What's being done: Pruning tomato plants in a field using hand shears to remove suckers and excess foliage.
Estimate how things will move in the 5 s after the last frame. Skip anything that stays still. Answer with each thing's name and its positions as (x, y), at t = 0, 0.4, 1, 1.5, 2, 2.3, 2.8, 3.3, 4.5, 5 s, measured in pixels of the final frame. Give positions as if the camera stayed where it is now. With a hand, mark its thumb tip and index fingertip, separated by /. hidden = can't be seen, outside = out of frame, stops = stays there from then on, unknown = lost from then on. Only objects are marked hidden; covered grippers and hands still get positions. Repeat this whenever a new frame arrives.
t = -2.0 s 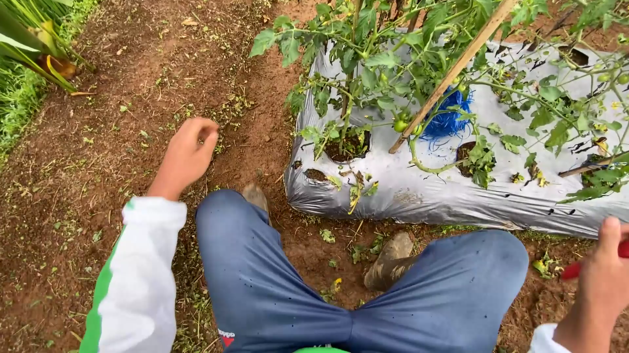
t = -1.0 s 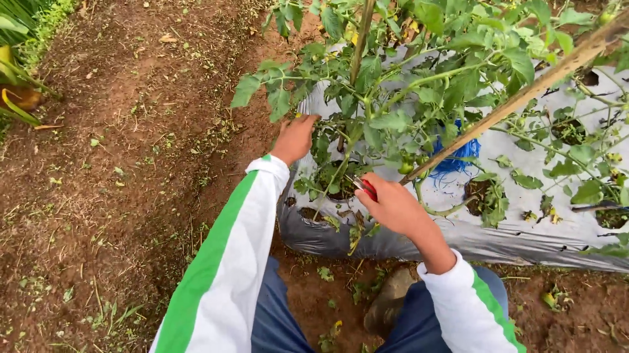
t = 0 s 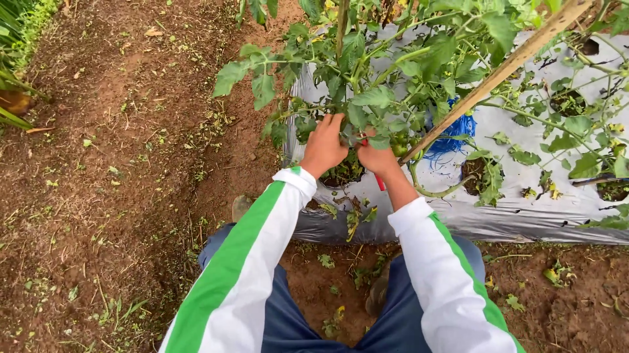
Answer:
red-handled pruning shears: (372, 163) (351, 162) (344, 157) (336, 152) (297, 155) (272, 156) (280, 156) (361, 148) (378, 118) (393, 110)
long leafy tomato branch: (369, 78) (365, 81) (340, 104) (333, 112) (245, 134) (233, 135) (218, 100) (214, 98) (199, 102) (193, 92)
tomato vine with green fruit: (398, 132) (398, 132) (398, 132) (398, 132) (398, 132) (398, 132) (398, 132) (398, 132) (373, 86) (396, 74)
left hand: (340, 144)/(344, 117) (331, 131)/(335, 115) (299, 123)/(294, 120) (246, 117)/(248, 108) (133, 189)/(147, 185) (282, 207)/(303, 198) (261, 137)/(259, 90) (256, 125)/(253, 98) (245, 130)/(236, 98) (237, 123)/(237, 92)
right hand: (350, 138)/(351, 130) (340, 149)/(340, 136) (364, 170)/(366, 172) (326, 139)/(336, 165) (281, 157)/(278, 137) (269, 162)/(263, 129) (277, 163)/(266, 137) (346, 135)/(342, 132) (370, 91)/(374, 91) (394, 85)/(396, 82)

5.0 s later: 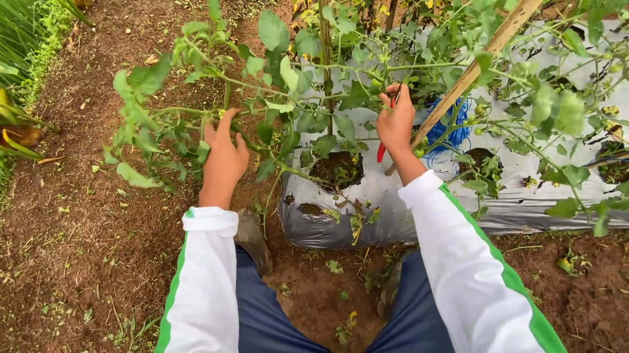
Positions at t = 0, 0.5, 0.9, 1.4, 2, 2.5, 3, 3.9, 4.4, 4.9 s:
red-handled pruning shears: (389, 118) (393, 121) (391, 119) (380, 110) (469, 206) (481, 136) (469, 145) (470, 152) (483, 159) (480, 157)
long leafy tomato branch: (197, 116) (202, 135) (196, 138) stops
tomato vine with green fruit: (386, 83) (392, 90) (387, 83) (364, 107) (362, 112) stops
left hand: (239, 142)/(237, 112) (260, 142)/(242, 115) (344, 169)/(344, 167) (367, 145)/(366, 126) (347, 163)/(350, 157) (365, 147)/(366, 143) (353, 146)/(356, 143) (357, 149)/(358, 146) (381, 161)/(383, 160) (379, 171)/(381, 169)
right hand: (388, 94)/(389, 91) (395, 95)/(394, 90) (389, 97)/(388, 88) (372, 109)/(375, 102) (451, 191)/(455, 194) (474, 135)/(486, 129) (477, 115)/(478, 117) (457, 129)/(460, 124) (493, 123)/(491, 118) (481, 125)/(482, 120)

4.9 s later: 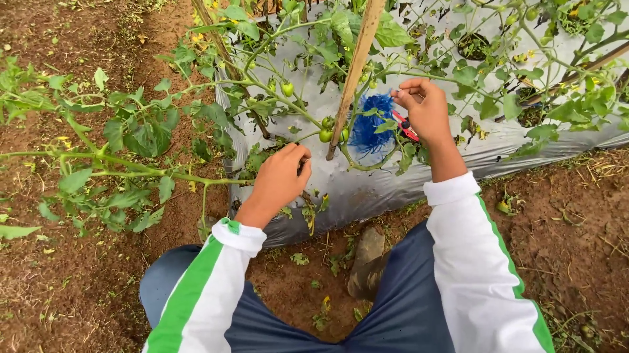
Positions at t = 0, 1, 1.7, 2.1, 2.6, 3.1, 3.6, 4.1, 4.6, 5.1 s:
red-handled pruning shears: (406, 127) (404, 123) (409, 127) (411, 129) (399, 122) (417, 125) (452, 150) (283, 144) (271, 119) (270, 118)
bundle of blue twine: (372, 124) (372, 124) (380, 136) (377, 115) (367, 122) stops
left hand: (307, 161)/(309, 159) (323, 161)/(325, 157) (375, 130)/(376, 126) (375, 126)/(377, 100) (362, 188)/(375, 188) (235, 131)/(243, 120) (212, 112)/(203, 89) (220, 131)/(219, 114) (233, 138)/(231, 126) (241, 143)/(239, 127)
right hand: (401, 95)/(401, 90) (401, 93)/(405, 89) (394, 102)/(394, 95) (419, 120)/(415, 117) (402, 132)/(405, 124) (415, 132)/(428, 130) (445, 156)/(452, 161) (278, 149)/(277, 143) (263, 122)/(267, 124) (251, 116)/(269, 123)

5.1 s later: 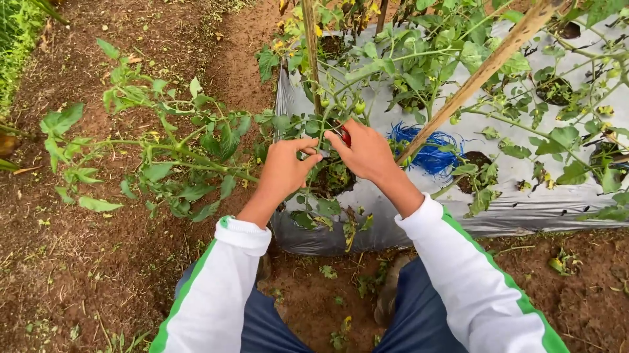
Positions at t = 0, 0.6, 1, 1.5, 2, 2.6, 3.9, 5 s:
red-handled pruning shears: (345, 136) (339, 136) (344, 139) (322, 198) (275, 291) (236, 270) (305, 230) (323, 187)
left hand: (315, 156)/(314, 140) (317, 157)/(319, 140) (318, 157)/(321, 140) (312, 150)/(316, 133) (299, 143)/(304, 128) (310, 145)/(314, 133) (295, 142)/(291, 120) (386, 273)/(423, 234)
right hand: (329, 132)/(342, 140) (328, 131)/(333, 126) (333, 131)/(338, 128) (297, 199)/(309, 194) (253, 291)/(262, 269) (226, 282)/(250, 269) (292, 237)/(296, 238) (316, 196)/(328, 194)

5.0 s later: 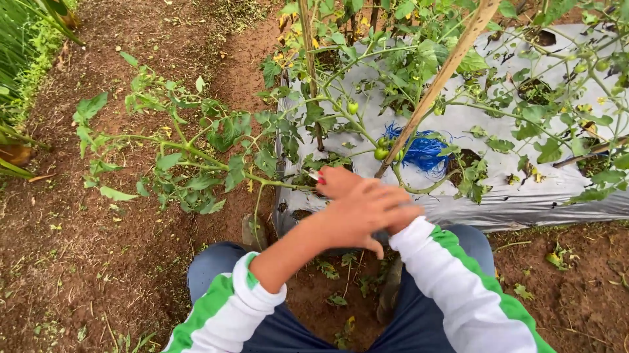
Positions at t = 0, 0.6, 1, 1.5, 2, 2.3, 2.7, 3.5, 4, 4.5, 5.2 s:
red-handled pruning shears: (320, 179) (342, 150) (333, 135) (332, 140) (327, 142) (337, 134) (326, 139) (339, 135) (341, 139) (335, 133) hidden
left hand: (381, 250)/(411, 208) (279, 114)/(278, 112) (301, 131)/(302, 111) (316, 141)/(323, 125) (310, 147)/(306, 123) (304, 142)/(298, 120) (309, 145)/(309, 130) (313, 156)/(303, 118) (316, 163)/(319, 127) (313, 158)/(297, 126) (311, 132)/(312, 125)
right hand: (315, 188)/(326, 187) (334, 152)/(344, 162) (326, 136)/(329, 128) (320, 136)/(330, 130) (317, 138)/(329, 141) (326, 133)/(333, 131) (318, 138)/(325, 134) (329, 129)/(341, 127) (323, 134)/(351, 150) (320, 127)/(337, 137) (318, 166)/(323, 155)

